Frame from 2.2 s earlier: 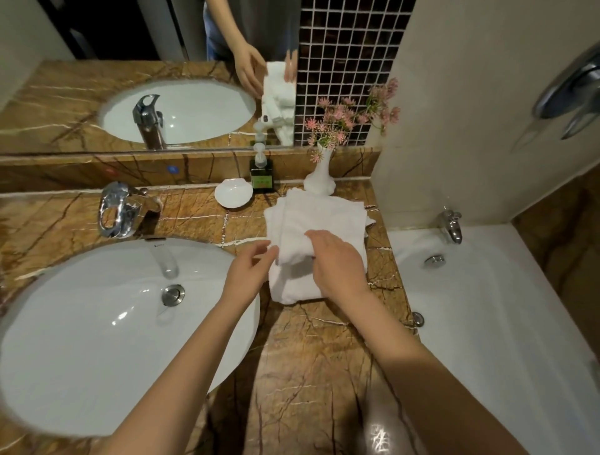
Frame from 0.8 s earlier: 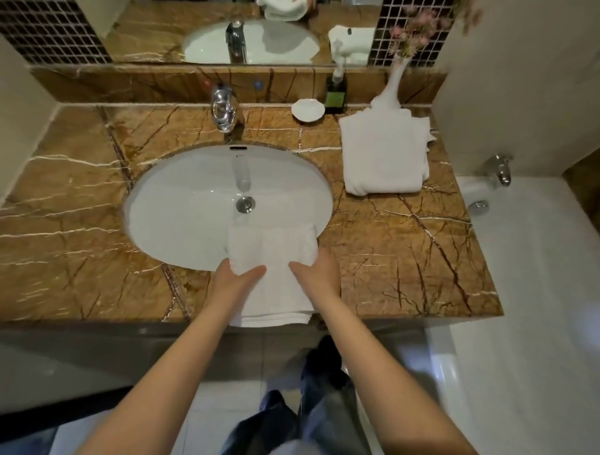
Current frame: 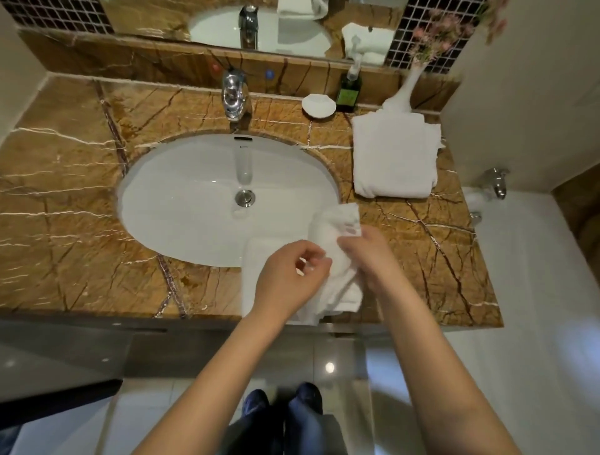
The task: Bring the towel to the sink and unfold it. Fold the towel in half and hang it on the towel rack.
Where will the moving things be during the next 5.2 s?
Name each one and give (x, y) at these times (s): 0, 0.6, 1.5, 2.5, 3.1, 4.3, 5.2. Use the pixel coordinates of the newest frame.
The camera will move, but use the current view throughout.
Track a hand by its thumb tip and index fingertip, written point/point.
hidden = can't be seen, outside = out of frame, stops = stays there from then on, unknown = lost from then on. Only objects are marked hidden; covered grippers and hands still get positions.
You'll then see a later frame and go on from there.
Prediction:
white hand towel: (305, 272) (329, 281) (301, 285) (235, 279) (224, 280) (233, 278) (239, 279)
left hand: (326, 259)/(326, 253) (342, 282)/(341, 270) (253, 272)/(254, 255) (134, 282)/(132, 261) (167, 283)/(173, 256) (319, 299)/(317, 268) (346, 308)/(335, 304)
right hand: (340, 245)/(331, 236) (395, 259)/(406, 249) (293, 259)/(286, 248) (193, 289)/(204, 263) (192, 288)/(200, 265) (343, 282)/(347, 255) (377, 306)/(376, 301)

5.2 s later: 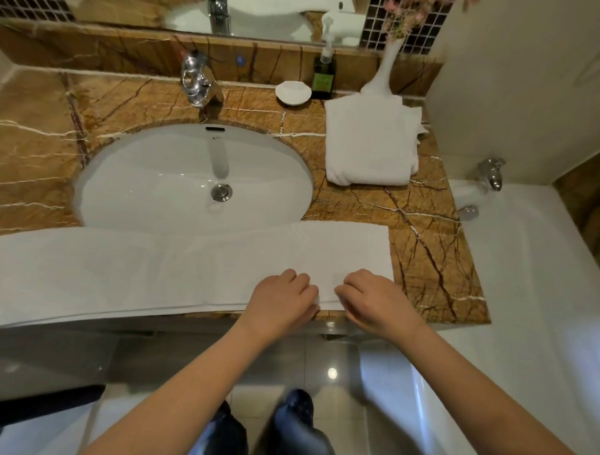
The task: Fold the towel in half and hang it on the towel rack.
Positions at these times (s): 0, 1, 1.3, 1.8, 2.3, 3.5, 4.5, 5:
white hand towel: (192, 272) (211, 275) (214, 270) (214, 265) (208, 269) (202, 268) (191, 270) (194, 271)
left hand: (312, 303)/(300, 299) (309, 303)/(311, 291) (318, 302)/(312, 293) (300, 304)/(300, 271) (248, 305)/(248, 292) (170, 299)/(186, 292) (111, 301)/(124, 292) (59, 315)/(74, 288)
right hand: (348, 301)/(347, 296) (366, 306)/(362, 303) (369, 305)/(364, 300) (335, 298)/(335, 265) (276, 301)/(276, 295) (287, 294)/(284, 286) (142, 293)/(148, 293) (127, 302)/(129, 295)

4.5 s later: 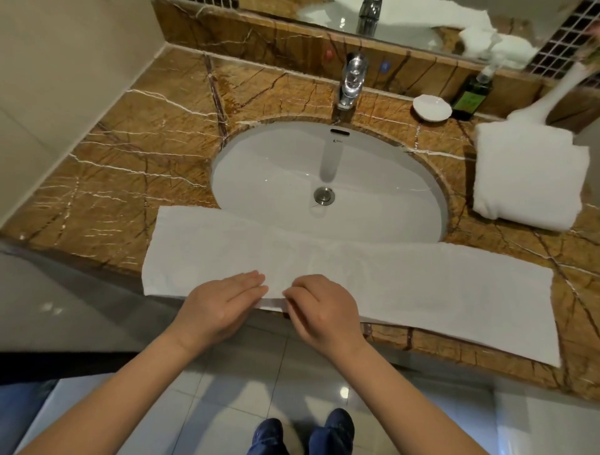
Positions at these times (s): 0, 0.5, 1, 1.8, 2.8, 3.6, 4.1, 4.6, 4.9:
white hand towel: (337, 280) (336, 281) (323, 274) (327, 280) (332, 283) (350, 288) (324, 287) (333, 266) (332, 249)
left hand: (260, 295)/(262, 286) (196, 295)/(215, 270) (185, 263)/(196, 255) (282, 259)/(277, 231) (284, 268)/(271, 244) (352, 256)/(352, 239) (330, 257)/(327, 256) (339, 242)/(340, 246) (344, 220)/(345, 219)
right hand: (289, 294)/(291, 294) (270, 299)/(271, 291) (235, 296)/(233, 274) (343, 266)/(353, 246) (466, 304)/(479, 277) (375, 330)/(359, 342) (329, 305)/(329, 318) (349, 284)/(357, 289) (344, 262)/(352, 268)

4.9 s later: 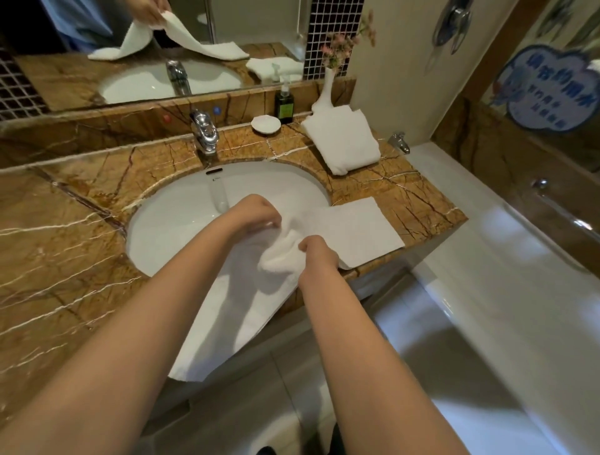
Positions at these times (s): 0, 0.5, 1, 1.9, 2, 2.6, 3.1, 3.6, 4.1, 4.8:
white hand towel: (284, 246) (255, 236) (223, 135) outside outside hidden hidden hidden hidden hidden
left hand: (279, 223)/(278, 223) (252, 163)/(255, 165) (174, 15)/(182, 11) unknown
right hand: (298, 247)/(302, 249) (288, 179)/(287, 179) (258, 37)/(250, 44) outside outside unknown

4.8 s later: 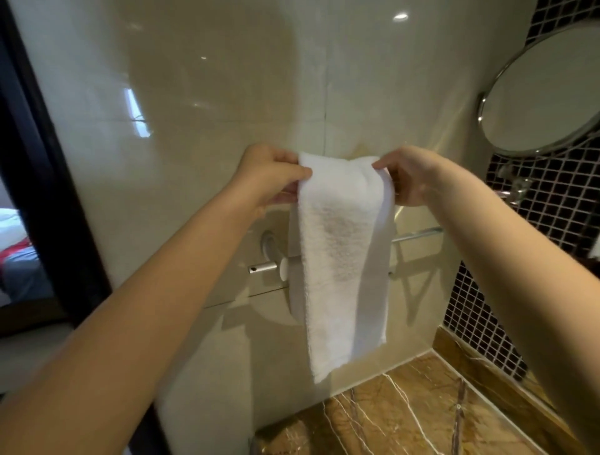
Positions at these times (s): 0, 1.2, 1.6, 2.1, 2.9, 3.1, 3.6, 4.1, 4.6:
white hand towel: (345, 261) (341, 313) (341, 320) (344, 316) (341, 317) (344, 322) (343, 318) (341, 317) (338, 315)
left hand: (309, 175)/(309, 168) (296, 257)/(292, 255) (317, 250)/(310, 229) (332, 280)/(331, 270) (310, 282)/(298, 305) (313, 290)/(302, 312) (315, 311)/(305, 336) (319, 328)/(320, 340) (324, 343)/(320, 349)
right hand: (372, 170)/(364, 171) (363, 239)/(374, 237) (362, 239)/(356, 229) (376, 249)/(374, 240) (360, 268)/(359, 270) (364, 274)/(363, 277) (366, 296)/(364, 298) (370, 308)/(367, 314) (372, 319)/(366, 325)

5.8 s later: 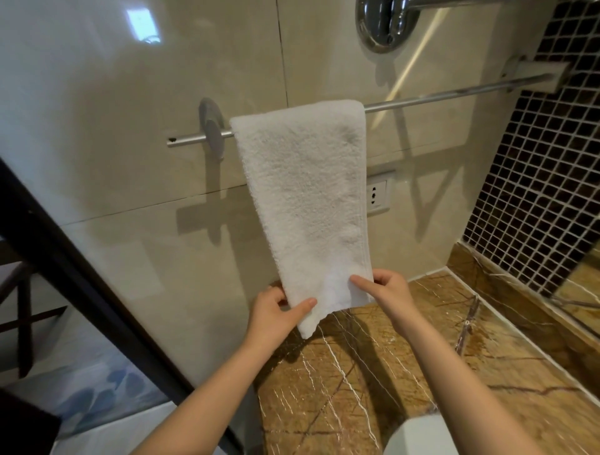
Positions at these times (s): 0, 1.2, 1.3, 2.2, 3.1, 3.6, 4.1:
left hand: (314, 301)/(308, 295) (297, 312)/(283, 305) (298, 311)/(282, 296) (299, 317)/(300, 313) (276, 315)/(281, 298) (240, 126)/(245, 113) (244, 133)/(253, 131)
right hand: (350, 277)/(349, 280) (342, 293)/(347, 297) (344, 292)/(354, 283) (354, 289)/(354, 293) (296, 320)/(295, 321) (296, 316)/(291, 327) (304, 315)/(298, 323)

